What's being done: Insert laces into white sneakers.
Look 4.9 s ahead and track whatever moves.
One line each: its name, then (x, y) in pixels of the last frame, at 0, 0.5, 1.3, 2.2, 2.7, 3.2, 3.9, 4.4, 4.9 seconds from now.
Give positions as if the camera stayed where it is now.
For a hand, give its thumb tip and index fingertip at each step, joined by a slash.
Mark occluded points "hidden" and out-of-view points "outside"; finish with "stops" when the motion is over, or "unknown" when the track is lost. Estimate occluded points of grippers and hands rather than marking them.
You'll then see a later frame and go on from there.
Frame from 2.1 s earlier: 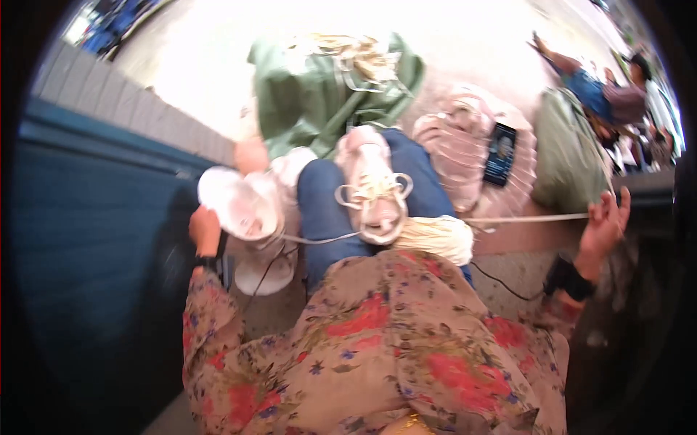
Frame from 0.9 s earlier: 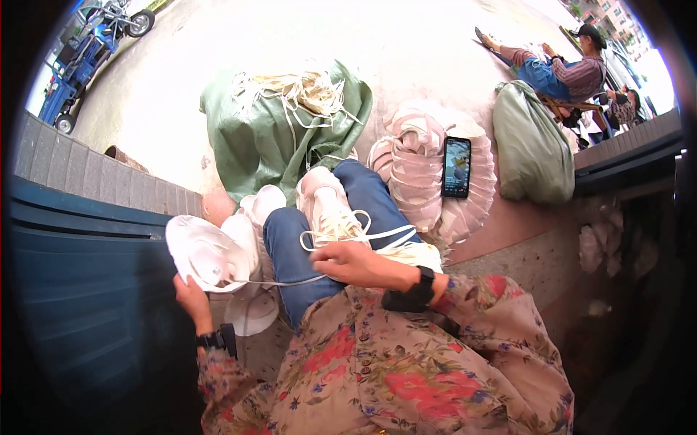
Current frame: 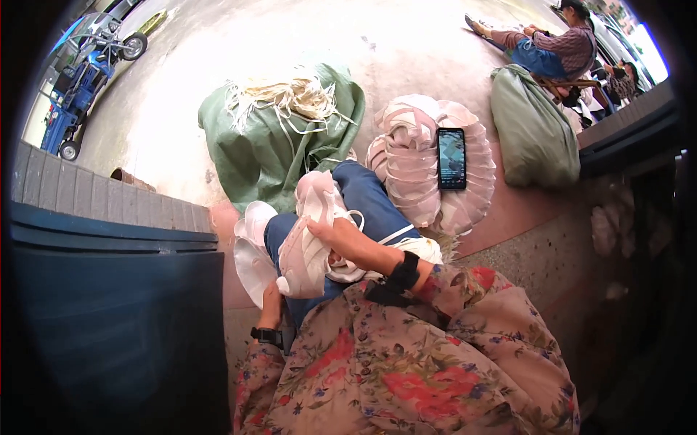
stack of pink-white sneaker uppers: (303, 252) (334, 236) (329, 228) (327, 233) (321, 231) (318, 244) (311, 221) stops
pink-white sneaker uppers with pink insole: (254, 266) (233, 232) (255, 287) (255, 287) (255, 287) (255, 287) (255, 287) (255, 287) hidden
white flat shoelace: (396, 234) (412, 229) (373, 247) (454, 234) (346, 292) (370, 287) (358, 274) hidden hidden
left hand: (272, 281)/(280, 282) (264, 269)/(252, 291) (335, 287)/(330, 272) (342, 286)/(333, 267) (325, 272)/(312, 254) (324, 312)/(320, 290) (319, 271)/(306, 249) (324, 277)/(312, 255) (309, 280)/(303, 259)
right hand: (310, 220)/(320, 247) (357, 214)/(342, 218) (345, 191)/(335, 194) (470, 206)/(458, 195) (369, 285)/(359, 282) (356, 268)/(353, 264) (343, 241)/(335, 238) (348, 236)/(347, 232) (339, 239)/(345, 231)

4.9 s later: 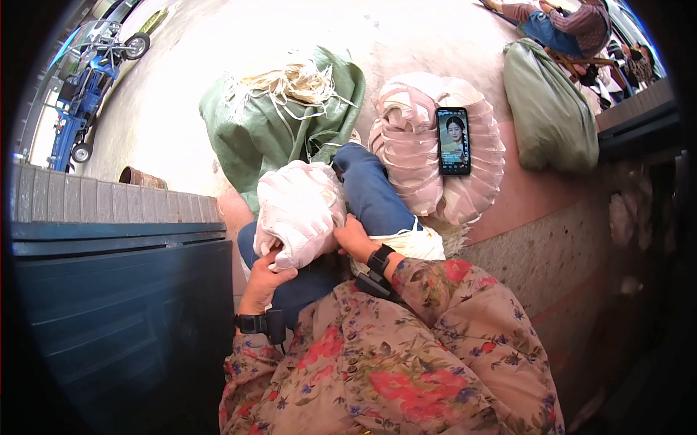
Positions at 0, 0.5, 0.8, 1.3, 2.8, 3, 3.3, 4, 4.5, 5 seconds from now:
stack of pink-white sneaker uppers: (298, 212) (296, 213) (295, 216) (286, 221) (235, 211) (231, 212) (250, 214) (248, 216) (303, 210) (316, 207)
laced pink-white sneaker upper: hidden hidden hidden hidden (293, 203) (287, 199) (287, 181) (321, 190) hidden hidden
white flat shoelace: hidden hidden hidden hidden hidden hidden hidden (367, 216) (365, 201) (369, 187)
left hand: (297, 274)/(293, 251) (286, 274)/(281, 250) (279, 276)/(276, 253) (267, 278)/(267, 256) (246, 238)/(240, 227) (242, 243)/(237, 230) (268, 265)/(254, 247) (267, 278)/(252, 258) (316, 268)/(305, 251) (344, 264)/(337, 246)
right hand: (334, 229)/(342, 219) (326, 226)/(336, 217) (323, 233)/(341, 216) (310, 234)/(319, 221) (282, 183)/(283, 182) (293, 181)/(295, 184) (279, 173)/(281, 174) (282, 221)/(279, 212) (384, 121)/(378, 115) (342, 230)/(352, 220)

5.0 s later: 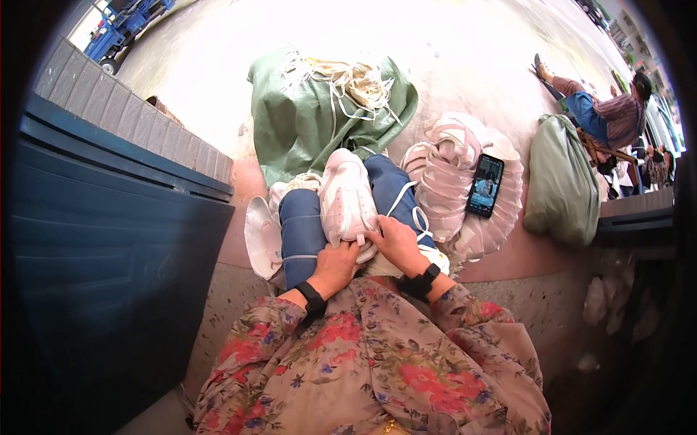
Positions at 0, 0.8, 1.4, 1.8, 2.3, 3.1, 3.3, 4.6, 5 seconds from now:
white flat shoelace: (407, 201) (406, 203) (408, 198) (392, 193) (389, 192) (393, 189) (392, 211) (373, 230) (369, 234)
left hand: (358, 264)/(359, 245) (323, 221)/(318, 214) (345, 223)/(334, 228) (339, 237)/(327, 234) (336, 223)/(329, 227) (355, 230)/(345, 223) (364, 228)/(360, 234) (345, 198)/(335, 188) (349, 198)/(337, 194)
right hand: (370, 232)/(381, 225) (356, 217)/(350, 205) (361, 223)/(361, 219) (376, 225)/(376, 218) (359, 232)/(371, 222) (382, 222)/(385, 217) (362, 261)/(369, 255) (374, 190)/(370, 189) (363, 191)/(364, 194)

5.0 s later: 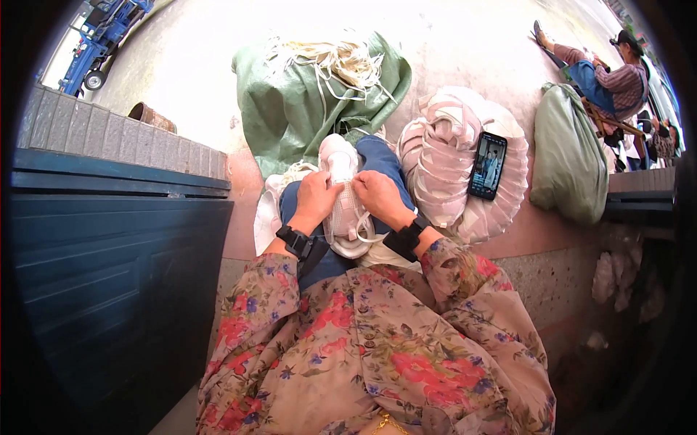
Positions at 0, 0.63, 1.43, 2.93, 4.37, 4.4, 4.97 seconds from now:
white flat shoelace: (365, 226) (361, 229) (361, 224) (360, 225) (357, 225) (358, 225) (323, 183)
left hand: (342, 190)/(329, 186) (341, 185)/(330, 184) (337, 183)/(329, 180) (337, 184)/(332, 180) (331, 181)/(325, 179) (330, 181)/(324, 179) (164, 200)/(164, 204)
right hand: (355, 182)/(357, 184) (351, 182)/(355, 183) (345, 178)/(349, 181) (349, 178)/(350, 182) (341, 178)/(339, 167) (341, 177)/(339, 167) (391, 211)/(393, 202)

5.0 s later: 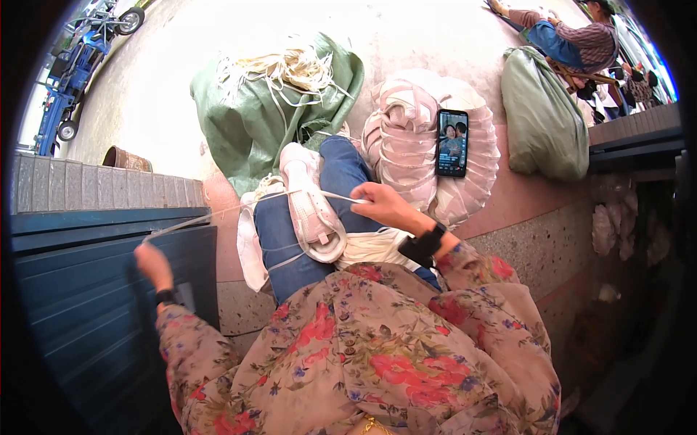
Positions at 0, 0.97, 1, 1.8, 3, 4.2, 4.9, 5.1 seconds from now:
white flat shoelace: (285, 195) (294, 199) (292, 198) (264, 249) (292, 231) (278, 205) (317, 180) (312, 187)
left hand: (144, 242)/(145, 246) (106, 277)/(109, 270) (107, 277)/(109, 272) (199, 342)/(201, 340) (299, 319)/(305, 320) (166, 253)/(157, 237) (292, 205)/(295, 207) (296, 191)/(298, 192)
right hand: (355, 209)/(356, 200) (597, 146)/(593, 124) (584, 138)/(580, 116) (315, 262)/(314, 258) (293, 294)/(294, 291) (304, 273)/(306, 268) (338, 208)/(335, 207) (324, 193)/(322, 193)

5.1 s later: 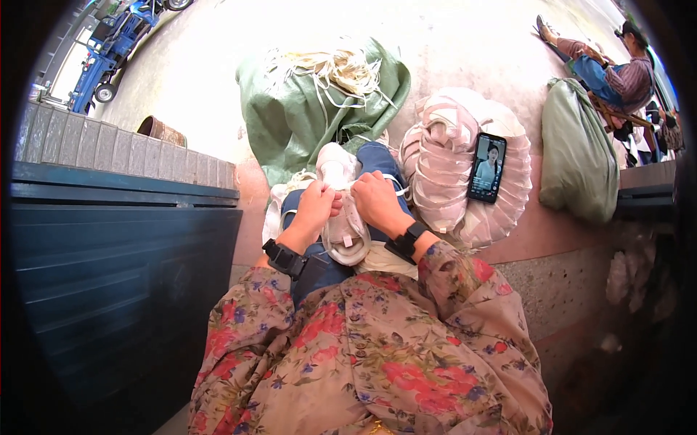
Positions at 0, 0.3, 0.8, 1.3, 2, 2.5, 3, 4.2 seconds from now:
white flat shoelace: (348, 188) (349, 185) (338, 197) (305, 195) (302, 213) (371, 169) (374, 176) (336, 197)
single pink-white sneaker upper: hidden hidden hidden hidden hidden (320, 303) (229, 283) (262, 267)
left hand: (333, 189)/(334, 191) (226, 158)/(231, 152) (181, 137)/(192, 115) (232, 199)/(244, 192) (238, 243)/(241, 230) (319, 319)/(320, 318) (215, 278)/(212, 274) (288, 267)/(272, 254)
right hand: (359, 196)/(357, 195) (397, 169)/(390, 176) (585, 12)/outside (242, 182)/(242, 180) (233, 216)/(232, 210) (392, 121)/(383, 123) (369, 127)/(364, 129) (275, 253)/(280, 253)

